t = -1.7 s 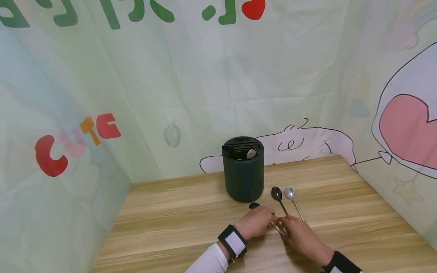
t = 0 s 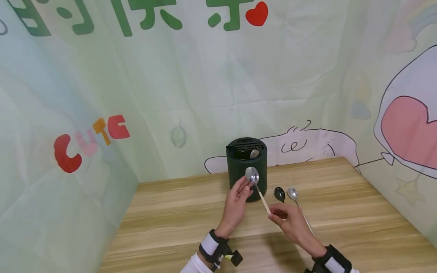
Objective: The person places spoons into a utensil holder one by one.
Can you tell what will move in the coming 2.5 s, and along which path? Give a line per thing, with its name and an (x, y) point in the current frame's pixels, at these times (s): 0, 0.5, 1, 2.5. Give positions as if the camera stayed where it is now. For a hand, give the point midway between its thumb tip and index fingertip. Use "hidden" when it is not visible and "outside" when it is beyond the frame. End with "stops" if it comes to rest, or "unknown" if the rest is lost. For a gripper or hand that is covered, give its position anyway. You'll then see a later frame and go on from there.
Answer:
cream-handled spoon: (261, 195) (256, 195) (252, 195) (240, 171)
left hand: (239, 179) (251, 194) (246, 193) (235, 171)
right hand: (258, 212) (252, 215) (248, 210) (231, 168)

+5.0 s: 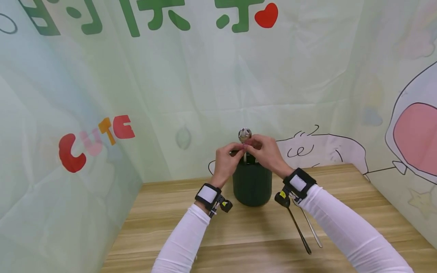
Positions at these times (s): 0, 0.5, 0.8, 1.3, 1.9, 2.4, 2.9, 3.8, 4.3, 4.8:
cream-handled spoon: (245, 148) (245, 148) (245, 148) (246, 151) (245, 157) stops
black spoon: (295, 222) (295, 222) (295, 222) (295, 222) (295, 222) (295, 222) (295, 222) (295, 222) (298, 225) (290, 232)
left hand: (237, 148) (238, 154) (238, 156) (237, 156) (230, 154) (242, 157) (273, 180) (288, 222) (286, 228) (281, 231)
right hand: (237, 145) (238, 152) (238, 155) (239, 158) (241, 153) (260, 148) (288, 175) (291, 221) (291, 234) (294, 240)

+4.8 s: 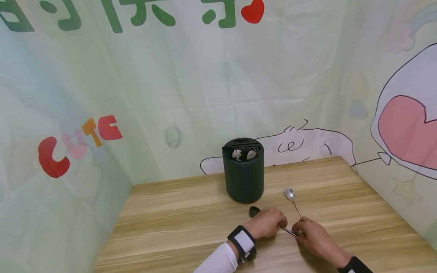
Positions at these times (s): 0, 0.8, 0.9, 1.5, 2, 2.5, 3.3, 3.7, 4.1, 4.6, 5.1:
black spoon: (281, 227) (280, 230) (279, 228) (269, 210) (265, 202) (261, 209) (252, 191) (248, 154) (245, 136) (244, 134) (246, 133)
left hand: (273, 225) (270, 227) (270, 226) (246, 180) (255, 198) (253, 201) (246, 189) (242, 162) (239, 142) (238, 137) (239, 136)
right hand: (285, 233) (284, 233) (284, 232) (275, 222) (264, 215) (257, 212) (243, 181) (240, 153) (236, 132) (235, 128) (237, 129)

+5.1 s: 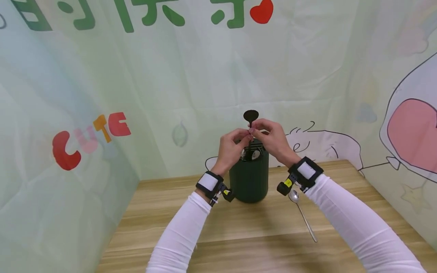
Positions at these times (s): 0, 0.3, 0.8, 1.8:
black spoon: (251, 133) (250, 134) (252, 140) (248, 151)
left hand: (243, 136) (244, 143) (244, 149) (244, 150)
right hand: (242, 129) (243, 134) (244, 144) (243, 150)

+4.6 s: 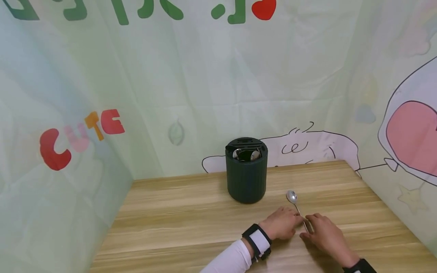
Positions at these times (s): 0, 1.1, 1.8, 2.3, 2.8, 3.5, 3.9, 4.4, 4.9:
all-silver spoon: (301, 216) (299, 232) (294, 230) (293, 216) (290, 205) (284, 208) (284, 207) (283, 202) (275, 183)
left hand: (290, 223) (285, 230) (284, 227) (281, 194) (277, 195) (277, 204) (277, 204) (274, 201) (266, 187)
right hand: (294, 224) (299, 231) (295, 233) (293, 224) (288, 217) (279, 220) (274, 200) (271, 193) (264, 175)

